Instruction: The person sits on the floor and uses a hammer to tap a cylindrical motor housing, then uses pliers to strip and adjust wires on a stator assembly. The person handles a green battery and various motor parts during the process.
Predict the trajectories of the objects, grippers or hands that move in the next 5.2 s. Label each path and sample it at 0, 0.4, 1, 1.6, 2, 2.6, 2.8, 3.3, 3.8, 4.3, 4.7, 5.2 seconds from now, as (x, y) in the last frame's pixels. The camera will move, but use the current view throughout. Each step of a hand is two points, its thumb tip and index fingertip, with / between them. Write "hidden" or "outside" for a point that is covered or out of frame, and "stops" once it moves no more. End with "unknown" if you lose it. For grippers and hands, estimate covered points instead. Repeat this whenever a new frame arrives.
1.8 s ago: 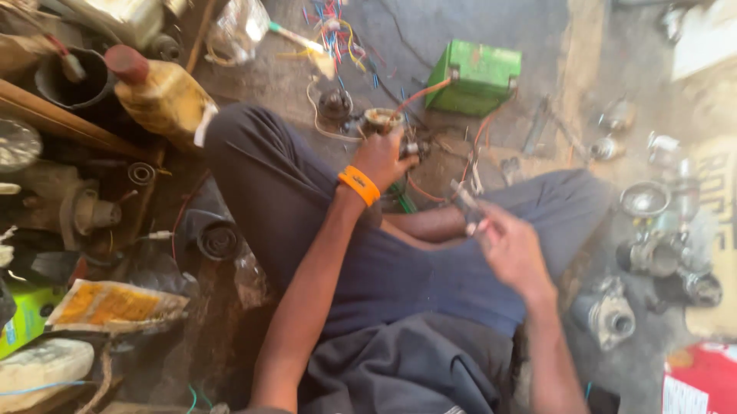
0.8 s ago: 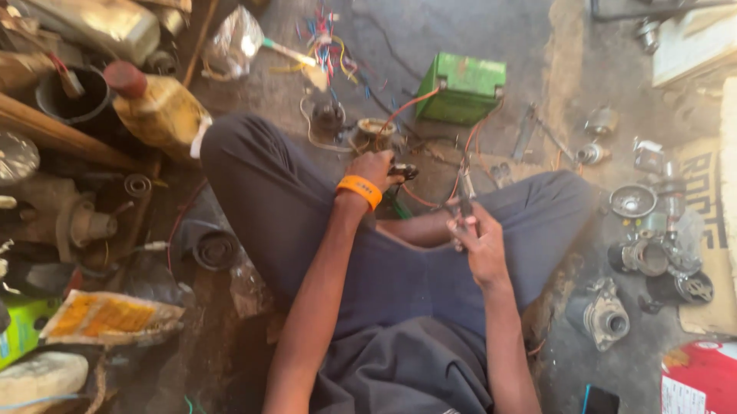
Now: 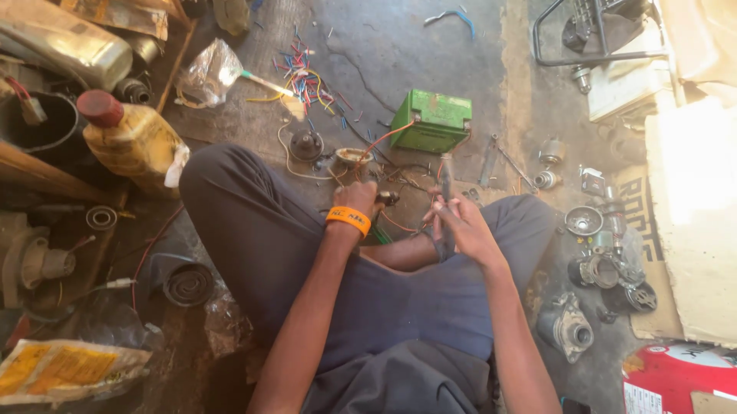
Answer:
pink-handled needle-nose pliers: (446, 200) (455, 236) (422, 214) (426, 224) (447, 188) (482, 190) (494, 211) (507, 181) (464, 217) (452, 236) (429, 219) (422, 217)
left hand: (381, 204)/(370, 196) (383, 204)/(370, 195) (371, 201)/(369, 197) (369, 193)/(366, 193) (374, 199)/(374, 199) stops
right hand: (435, 204)/(427, 191) (444, 245)/(439, 221) (428, 222)/(425, 209) (438, 235)/(434, 221) (446, 196)/(448, 188) (482, 199)/(486, 183) (496, 223)/(500, 212) (507, 195)/(506, 191) (460, 226)/(452, 219) (454, 241)/(444, 246) (437, 230)/(438, 219) (427, 225)/(433, 220)

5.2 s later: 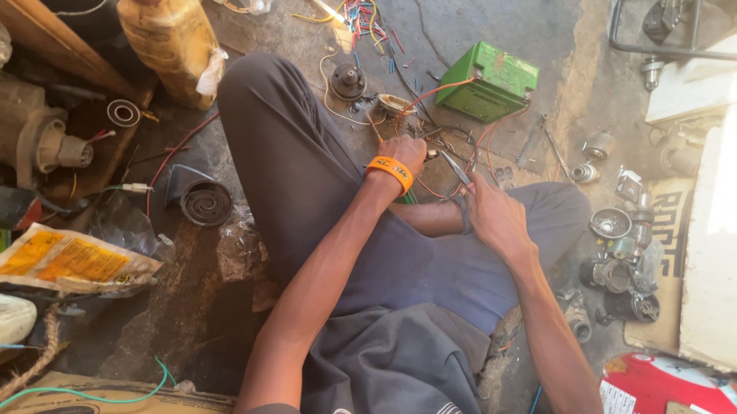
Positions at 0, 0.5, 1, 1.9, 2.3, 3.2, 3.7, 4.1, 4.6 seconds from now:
pink-handled needle-nose pliers: (465, 179) (474, 172) (496, 151) (481, 191) (481, 214) (460, 174) (459, 169) (466, 164) (468, 152)
stator ring with copper coils and cable: (427, 153) (426, 150) (426, 148) (413, 140) (415, 142) (428, 145) (425, 146) stops
left hand: (415, 153)/(414, 154) (415, 147)/(412, 148) (412, 146)/(410, 147) (404, 140)/(397, 135) (408, 138)/(401, 138) (415, 147)/(412, 144) stops
right hand: (470, 189)/(475, 185) (474, 177)/(479, 172) (495, 161)/(502, 154) (484, 198)/(484, 199) (490, 219)/(484, 224) (469, 197)/(470, 168) (470, 188)/(470, 155) (470, 178)/(471, 160) (476, 168)/(478, 155)

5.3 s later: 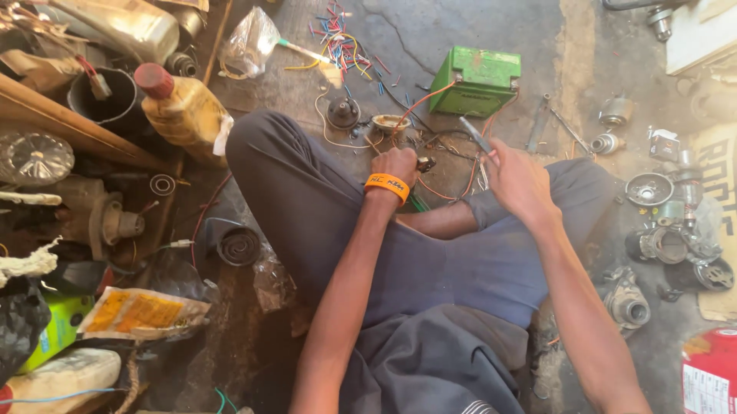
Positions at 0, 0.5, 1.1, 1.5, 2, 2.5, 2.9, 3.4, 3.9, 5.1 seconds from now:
pink-handled needle-nose pliers: (486, 146) (579, 209) (460, 175) (447, 168) (457, 196) (485, 262) (462, 296) stops
stator ring with copper coils and cable: (420, 164) (414, 153) (414, 151) (414, 154) (413, 149) (413, 153) (413, 156) (411, 149) (413, 146) (421, 143)
left hand: (415, 169)/(407, 166) (415, 160)/(399, 153) (416, 162)/(401, 156) (413, 161)/(402, 156) (412, 159)/(400, 153) (412, 160)/(400, 157) (407, 160)/(399, 158) (408, 154)/(403, 157) (412, 152)/(407, 155) (421, 144)/(412, 144)
right hand: (488, 159)/(491, 149) (578, 220)/(568, 211) (464, 185)/(463, 171) (450, 180)/(455, 174) (457, 207)/(464, 202) (493, 278)/(483, 257) (488, 202)/(488, 187) (479, 175)/(483, 170) (570, 134)/(563, 123) (350, 100)/(354, 98)

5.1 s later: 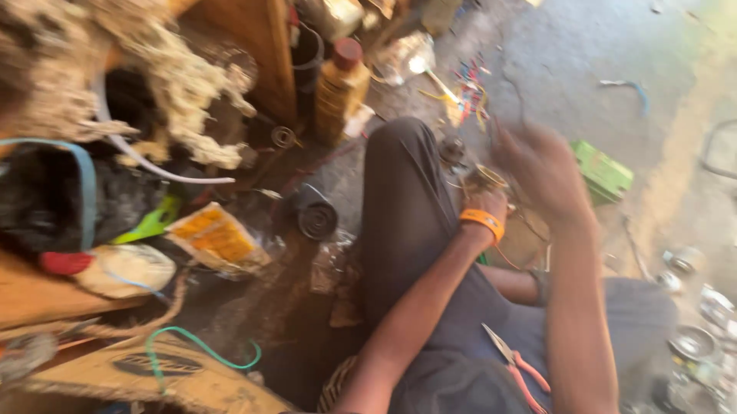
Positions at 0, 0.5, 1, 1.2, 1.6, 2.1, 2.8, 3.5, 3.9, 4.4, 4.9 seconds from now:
pink-handled needle-nose pliers: (514, 362) (517, 375) (533, 392) (551, 382) (614, 395) (709, 360) (696, 346) (610, 350) (648, 406) outside outside
stator ring with copper coils and cable: (503, 205) (513, 222) (507, 224) (511, 222) (547, 243) (555, 274) (567, 267) (587, 277) (589, 287) (625, 326) (607, 345)
left hand: (504, 205)/(494, 200) (509, 219)/(504, 220) (504, 234)/(497, 221) (513, 234)/(505, 218) (560, 237)/(550, 231) (558, 257)/(549, 249) (584, 271)/(565, 263) (587, 288)/(585, 266) (573, 298)/(563, 290) (585, 326)/(628, 314) (607, 354)/(619, 317)
right hand: (508, 147)/(503, 144) (494, 372)/(515, 346) (514, 408)/(530, 395) (530, 398)/(528, 390) (568, 406)/(558, 393) (682, 375)/(689, 326) (659, 356)/(657, 316) (594, 371)/(575, 334) outside/(617, 379) outside/(715, 407) outside

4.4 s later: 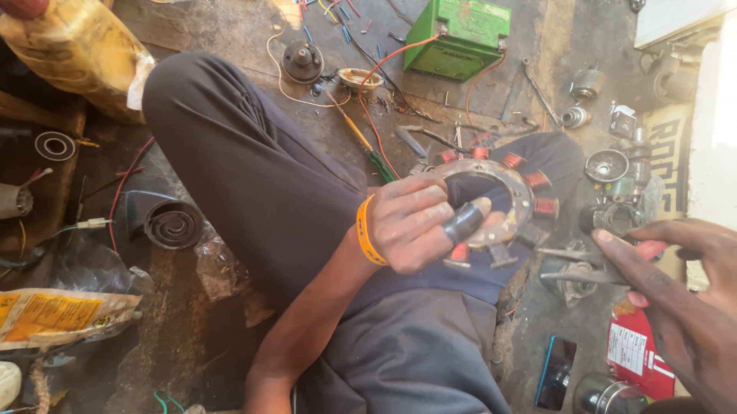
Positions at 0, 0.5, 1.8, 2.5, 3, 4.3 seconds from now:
pink-handled needle-nose pliers: (624, 267) (671, 325) (585, 279) (571, 277) (572, 291) (561, 322)
stator ring with copper coils and cable: (486, 207) (484, 230) (391, 301) (415, 334) (474, 272) (468, 275)
left hand: (455, 223)/(479, 197) (487, 238)/(486, 194) (385, 265)/(438, 273) (410, 362)/(447, 322) (482, 288)/(471, 263) (485, 282)/(468, 262)
right hand: (642, 287)/(607, 232) (651, 322)/(636, 268) (586, 286)/(568, 237) (569, 280)/(543, 233) (569, 315)/(545, 276) (574, 353)/(555, 301)

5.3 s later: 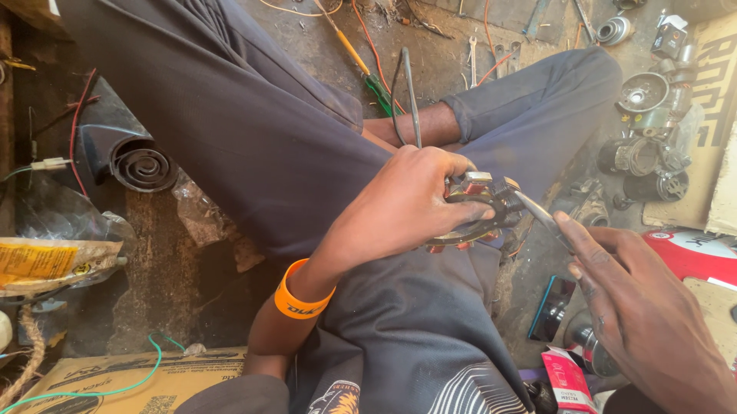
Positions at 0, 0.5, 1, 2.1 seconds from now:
pink-handled needle-nose pliers: (567, 238) (540, 219) (545, 228) (557, 247)
stator ring with copper coils and cable: (470, 213) (461, 182) (469, 176) (478, 186)
left hand: (487, 209)/(475, 206) (472, 191)/(449, 184) (469, 188)/(459, 181) (477, 214)/(466, 211)
right hand: (584, 278)/(564, 213) (551, 251)/(532, 193) (533, 243)/(531, 193) (534, 258)/(535, 219)

